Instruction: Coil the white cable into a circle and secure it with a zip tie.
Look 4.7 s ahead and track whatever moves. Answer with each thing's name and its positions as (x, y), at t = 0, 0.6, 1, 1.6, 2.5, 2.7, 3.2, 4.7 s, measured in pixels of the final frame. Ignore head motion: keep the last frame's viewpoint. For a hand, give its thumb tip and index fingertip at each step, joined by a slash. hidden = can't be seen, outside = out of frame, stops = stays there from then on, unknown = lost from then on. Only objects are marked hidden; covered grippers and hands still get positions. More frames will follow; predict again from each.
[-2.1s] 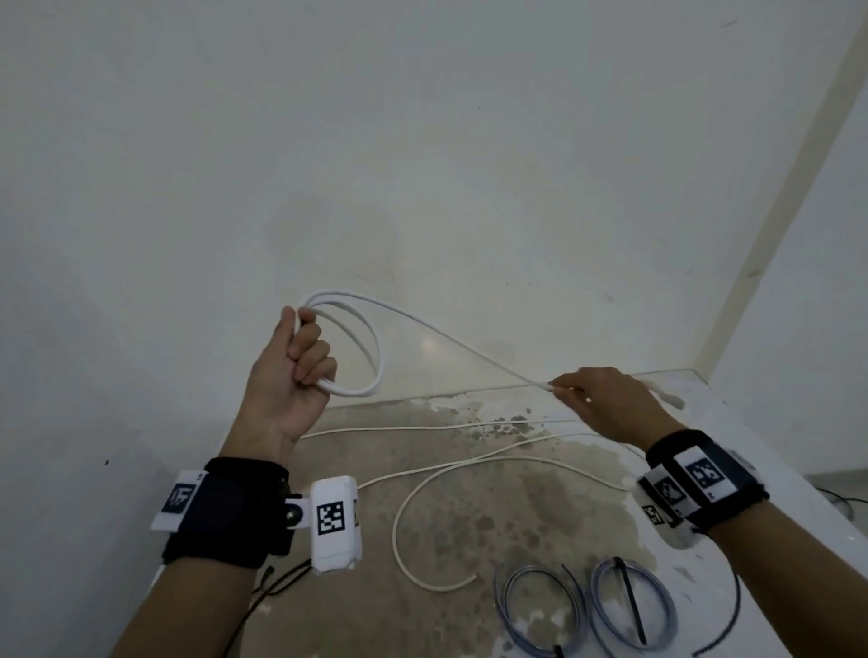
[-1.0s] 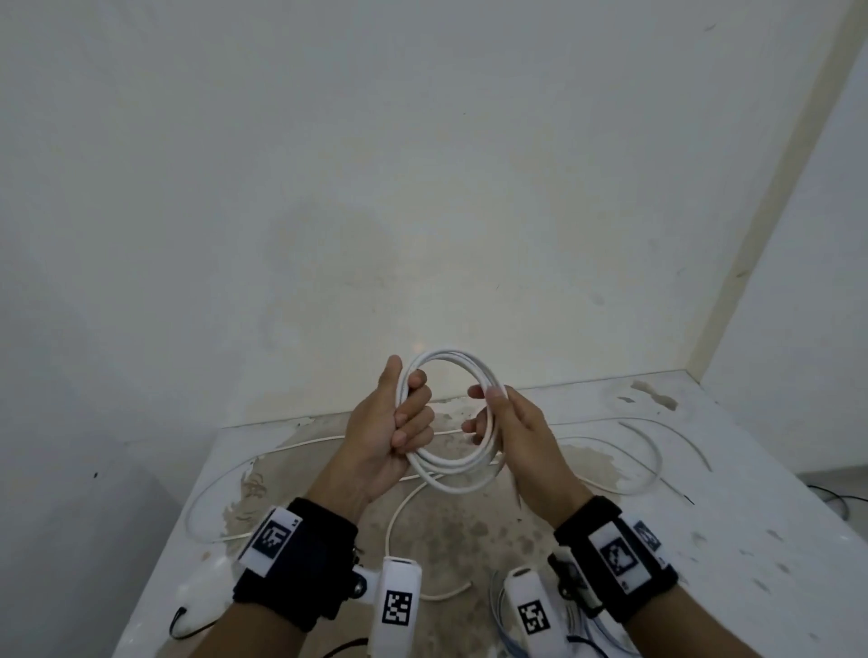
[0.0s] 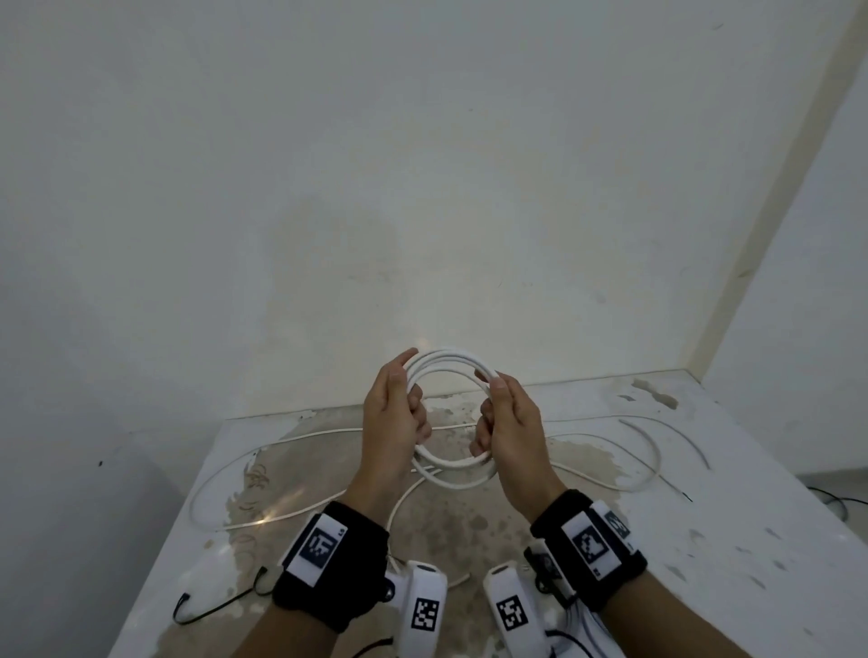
thick white cable: (452, 418) (470, 451) (454, 452) (446, 481) (369, 512) (348, 539) (323, 547) (428, 453)
black zip tie: (260, 585) (260, 585) (260, 585) (260, 585) (260, 585) (260, 585) (260, 585) (386, 425)
left hand: (398, 368)/(421, 354) (426, 414)/(452, 419) (410, 405)/(430, 416) (422, 415)/(433, 438) (331, 478)/(353, 480) (309, 509)/(332, 514) (286, 514)/(309, 510) (407, 444)/(403, 446)
right hand: (497, 379)/(473, 379) (498, 391)/(485, 395) (498, 406)/(475, 411) (481, 405)/(448, 448) (397, 451)/(375, 477) (359, 487)/(327, 495) (345, 485)/(336, 508) (440, 419)/(434, 448)

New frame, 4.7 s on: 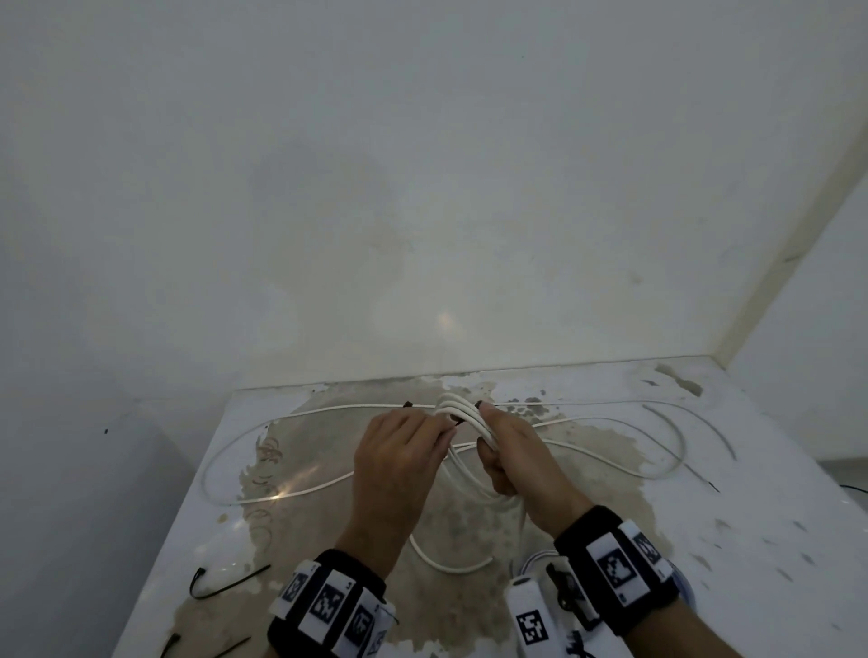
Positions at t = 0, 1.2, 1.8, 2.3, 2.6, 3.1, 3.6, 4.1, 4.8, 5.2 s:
thick white cable: (472, 441) (501, 445) (498, 444) (498, 448) (504, 449) (530, 475) (580, 462) (598, 465) (578, 502) (531, 491)
black zip tie: (431, 411) (508, 397) (488, 396) (488, 398) (496, 403) (528, 426) (563, 421) (584, 417) (572, 448) (528, 421)
left hand: (449, 431)/(445, 432) (481, 425)/(480, 411) (477, 405)/(482, 394) (477, 407)/(482, 394) (485, 413)/(494, 399) (530, 435)/(534, 425) (557, 429)/(565, 422) (583, 424)/(590, 417) (566, 430)/(574, 422) (515, 405)/(520, 404)
right hand: (484, 404)/(478, 436) (510, 405)/(494, 388) (518, 402)/(502, 381) (520, 405)/(503, 383) (527, 408)/(510, 385) (547, 423)/(528, 398) (601, 428)/(582, 405) (620, 424)/(601, 396) (586, 422)/(564, 419) (547, 417)/(534, 425)

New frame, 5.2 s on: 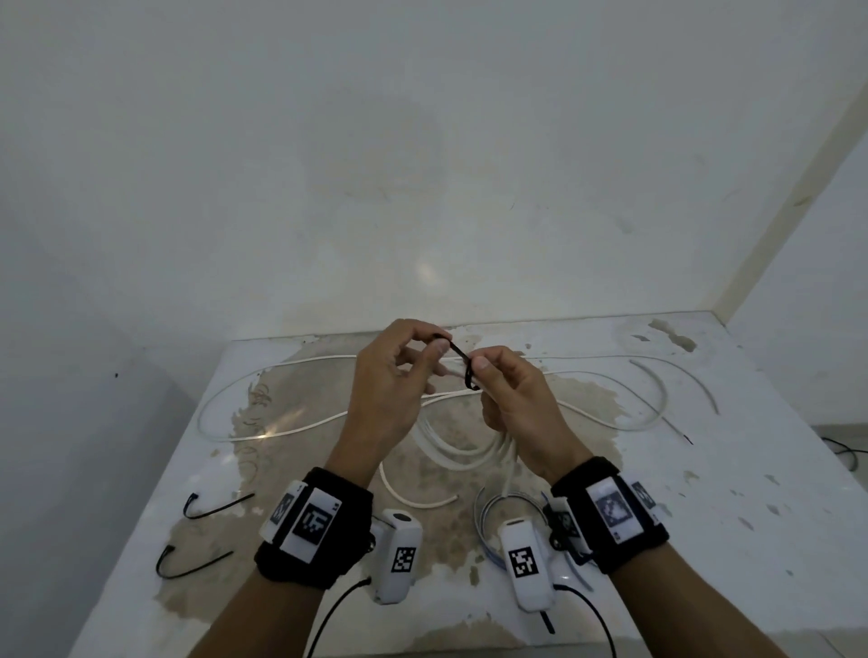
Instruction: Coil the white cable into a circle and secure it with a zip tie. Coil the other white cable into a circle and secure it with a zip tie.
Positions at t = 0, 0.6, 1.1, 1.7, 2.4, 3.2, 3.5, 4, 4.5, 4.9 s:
thick white cable: (461, 427) (431, 431) (428, 432) (420, 450) (408, 456) (390, 556) (389, 553) (388, 547) (385, 542) (393, 531)
shorter white cable: (570, 407) (570, 407) (570, 407) (570, 407) (570, 407) (570, 407) (570, 407) (412, 355) (404, 361) (404, 380)
black zip tie: (464, 361) (452, 359) (449, 359) (463, 357) (466, 364) (407, 488) stops
left hand: (444, 343)/(447, 343) (440, 366)/(453, 357) (448, 373)/(455, 361) (453, 383)/(464, 369) (447, 388)/(446, 400) (384, 515)/(392, 515) (384, 523)/(384, 493) (391, 500)/(385, 497) (385, 359)/(382, 364) (412, 331)/(414, 341)
right hand: (481, 357)/(470, 366) (464, 354)/(450, 351) (461, 363)/(453, 356) (457, 361)/(452, 365) (458, 364)/(456, 373) (429, 528)/(424, 529) (429, 535)/(425, 519) (425, 546)/(430, 522) (420, 531)/(432, 510) (434, 342)/(440, 311)

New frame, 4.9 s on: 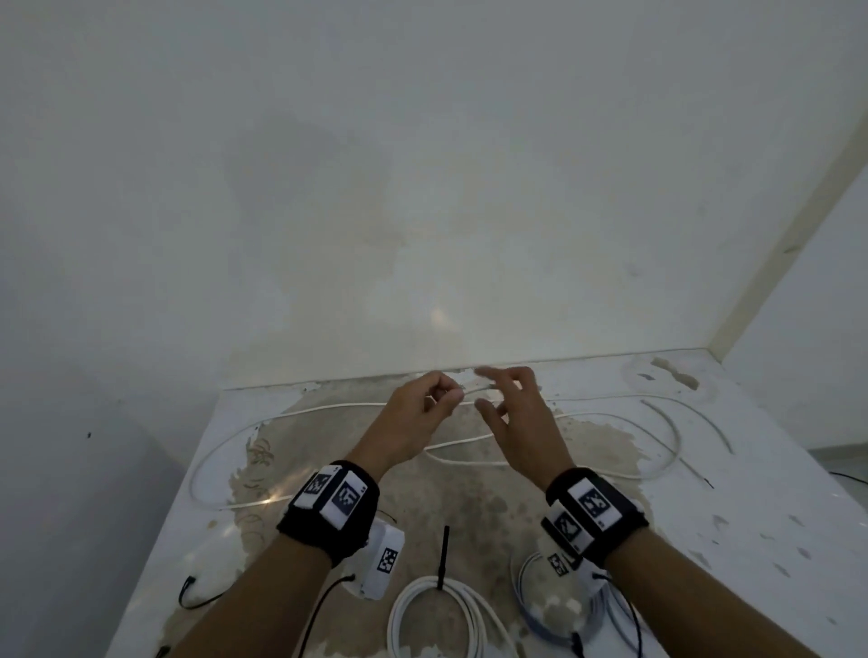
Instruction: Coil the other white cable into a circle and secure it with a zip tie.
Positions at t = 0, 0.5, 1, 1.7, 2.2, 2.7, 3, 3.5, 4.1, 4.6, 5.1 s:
shorter white cable: (488, 459) (497, 513) (493, 386) (494, 356) (449, 377) (470, 412) (496, 429) (513, 441) (511, 419) (519, 436) (543, 451)
left hand: (458, 390)/(460, 401) (440, 352)/(463, 373) (422, 366)/(441, 375) (444, 332)/(449, 339) (400, 314)/(406, 326) (432, 337)/(426, 360) (449, 365)/(445, 388) (458, 396)/(454, 421) (460, 373)/(476, 381) (455, 367)/(456, 392) (482, 378)/(502, 409)
right hand: (477, 399)/(481, 366) (441, 462)/(441, 429) (550, 352)/(568, 373) (462, 409)/(457, 402) (551, 462)/(555, 485) (596, 410)/(595, 413) (599, 393)/(616, 376) (564, 365)/(541, 356) (465, 453)/(468, 440) (525, 451)/(520, 457) (547, 420)/(548, 380)

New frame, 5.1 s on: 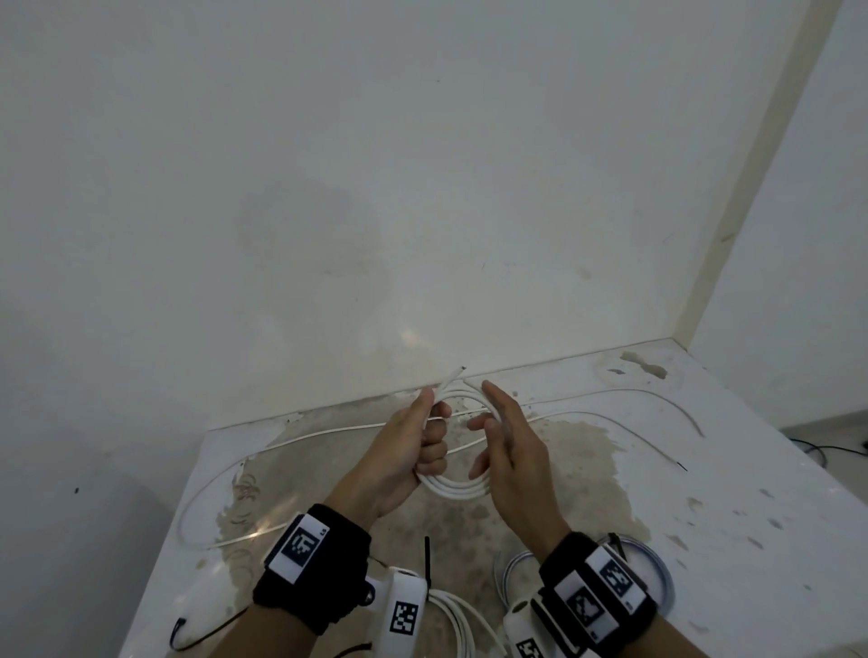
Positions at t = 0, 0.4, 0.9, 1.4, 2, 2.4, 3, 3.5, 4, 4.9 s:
shorter white cable: (458, 444) (456, 475) (442, 483) (394, 568) (377, 546) (390, 527) (403, 461) (430, 445) (426, 452) (430, 466)
black zip tie: hidden hidden outside outside outside outside (372, 521) (410, 478) (412, 476) (390, 474)
left hand: (429, 388)/(449, 414) (453, 409)/(459, 435) (438, 410)/(436, 434) (394, 489)/(390, 504) outside (234, 635)/(230, 641) (397, 489)/(397, 498) (426, 478)/(423, 484) (427, 471)/(425, 480) (423, 458)/(434, 464)
right hand: (491, 419)/(489, 382) (480, 434)/(467, 403) (456, 437)/(444, 423) (401, 499)/(408, 544) (392, 494)/(397, 526) (407, 486)/(404, 517) (416, 462)/(422, 492) (436, 465)/(443, 485) (436, 469)/(439, 487) (423, 471)/(415, 447)

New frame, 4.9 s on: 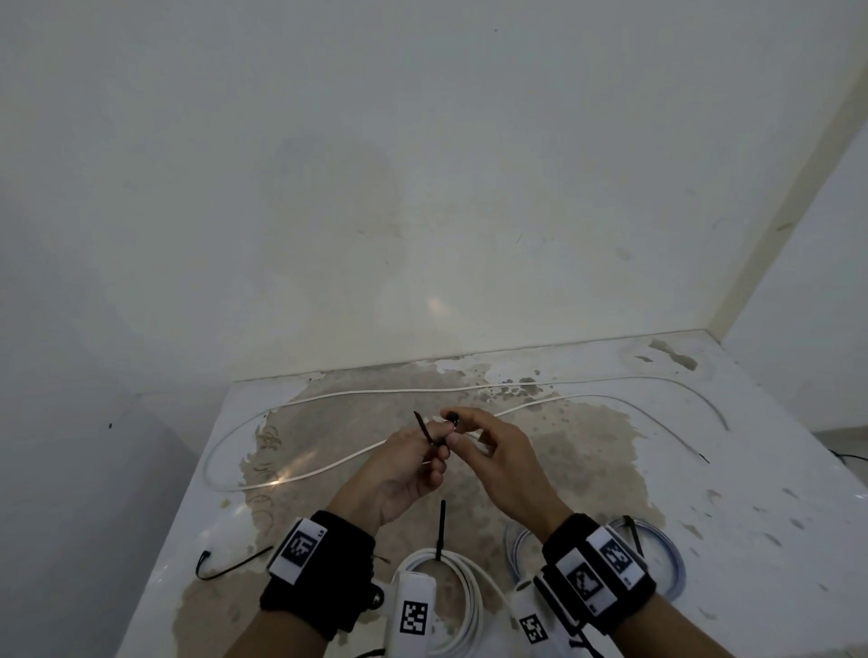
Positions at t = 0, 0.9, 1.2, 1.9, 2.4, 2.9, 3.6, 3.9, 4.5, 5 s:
shorter white cable: (458, 431) (443, 420) (443, 428) (453, 432) (452, 445) (455, 439) (455, 452) (455, 452) (458, 465) (463, 463)
black zip tie: (430, 431) (443, 425) (431, 429) (442, 426) (445, 403) (459, 427) (458, 425) (459, 424) (464, 428) (473, 416)
left hand: (452, 423)/(462, 430) (453, 421)/(458, 427) (446, 422)/(448, 432) (445, 414)/(458, 432) (442, 401)/(455, 411) (450, 421)/(456, 432) (449, 417)/(453, 430) (449, 416)/(453, 431) (451, 420)/(457, 432) (456, 411)/(459, 419)
right hand: (452, 436)/(444, 412) (459, 420)/(457, 437) (464, 427)/(468, 440) (462, 420)/(449, 414) (464, 414)/(450, 408) (469, 412)/(458, 404) (468, 414)/(457, 404) (468, 416)/(458, 406) (468, 425)/(459, 418) (473, 423)/(458, 421)

